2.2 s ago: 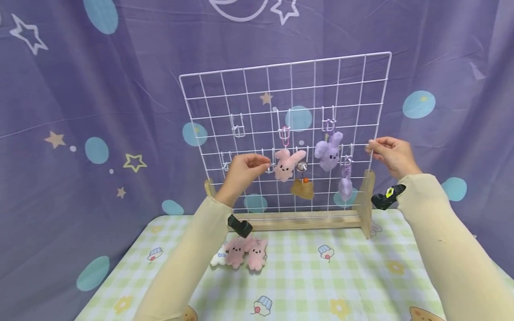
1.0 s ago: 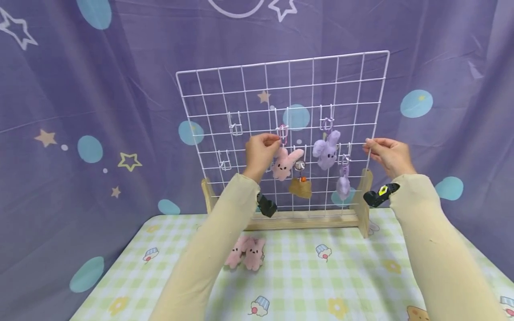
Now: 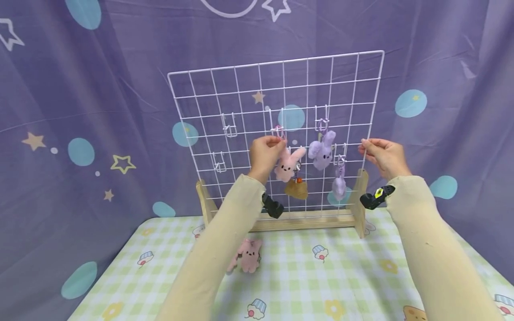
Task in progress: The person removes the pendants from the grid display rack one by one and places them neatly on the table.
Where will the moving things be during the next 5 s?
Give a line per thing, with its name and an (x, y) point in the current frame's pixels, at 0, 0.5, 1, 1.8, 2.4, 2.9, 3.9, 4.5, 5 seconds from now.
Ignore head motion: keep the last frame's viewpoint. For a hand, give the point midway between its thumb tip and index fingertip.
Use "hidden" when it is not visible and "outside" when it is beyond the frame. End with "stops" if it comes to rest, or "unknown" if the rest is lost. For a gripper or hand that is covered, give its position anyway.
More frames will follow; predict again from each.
pink plush bunny keychain: (286, 167) (287, 167) (286, 165) (279, 167) (276, 171) (278, 179) (269, 237) (272, 263) (272, 259)
left hand: (279, 141) (280, 138) (282, 136) (276, 137) (272, 138) (273, 147) (265, 210) (265, 235) (266, 231)

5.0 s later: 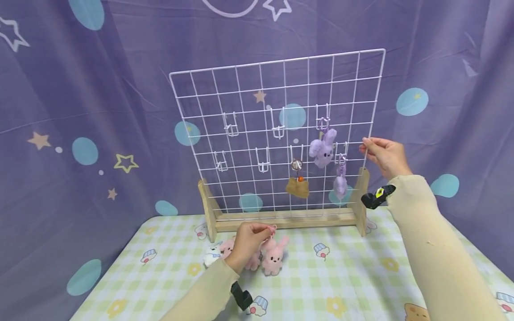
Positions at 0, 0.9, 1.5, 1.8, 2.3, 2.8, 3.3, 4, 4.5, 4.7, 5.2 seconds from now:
brown plush capybara keychain: (298, 188) (298, 188) (298, 188) (298, 188) (298, 188) (298, 188) (299, 187) (299, 187) (300, 189) (303, 191) (300, 204)
left hand: (267, 229) (266, 230) (268, 221) (276, 205) (284, 181) (285, 169) (285, 165) (286, 164) (288, 167) (290, 169) (289, 181)

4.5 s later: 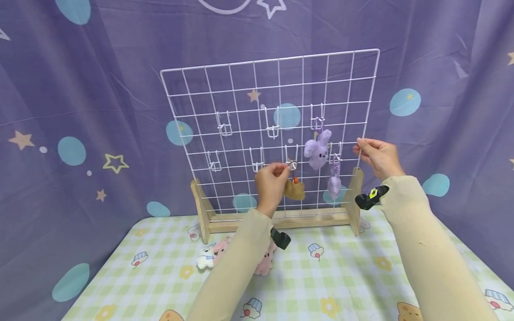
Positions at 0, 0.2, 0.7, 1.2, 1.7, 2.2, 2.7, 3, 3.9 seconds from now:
brown plush capybara keychain: (295, 190) (297, 192) (295, 205) (294, 221) (294, 240) (300, 257) (307, 259) (308, 258) (295, 265)
left hand: (283, 167) (285, 169) (284, 182) (282, 200) (280, 218) (287, 232) (295, 234) (294, 236) (280, 241)

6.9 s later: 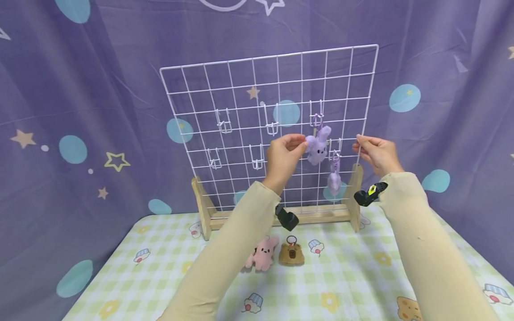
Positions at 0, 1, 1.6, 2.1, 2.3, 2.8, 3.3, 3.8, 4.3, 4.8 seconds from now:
purple plush bunny keychain: (316, 147) (320, 148) (321, 147) (321, 146) (322, 149) (322, 172) (322, 203) (323, 230) (327, 249) (326, 262)
left hand: (301, 140) (312, 126) (314, 126) (314, 124) (316, 127) (316, 149) (317, 185) (319, 213) (324, 232) (324, 245)

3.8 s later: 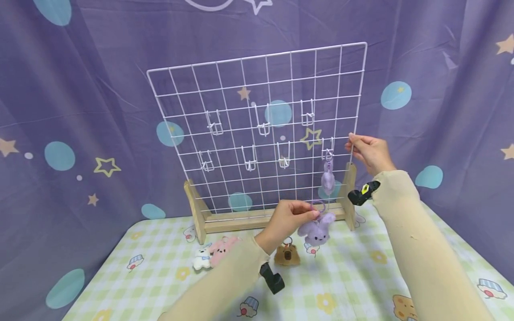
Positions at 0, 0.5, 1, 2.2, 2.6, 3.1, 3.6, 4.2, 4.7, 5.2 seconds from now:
purple plush bunny keychain: (316, 231) (320, 250) (320, 263) (316, 256) (313, 254) (314, 252) (318, 256) stops
left hand: (313, 214) (318, 233) (318, 246) (310, 234) (305, 232) (301, 229) (302, 218) (313, 179) (321, 165) (322, 163)

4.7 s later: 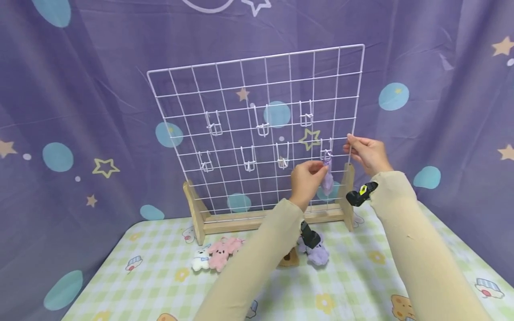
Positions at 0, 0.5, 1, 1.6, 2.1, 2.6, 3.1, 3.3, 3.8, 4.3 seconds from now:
purple plush bunny keychain: (327, 182) (328, 180) (327, 180) (330, 181) (325, 197) (324, 221) (337, 248) (342, 256) (347, 264) (344, 257)
left hand: (320, 166) (321, 163) (321, 161) (322, 162) (317, 177) (317, 203) (332, 230) (337, 238) (342, 244) (338, 234)

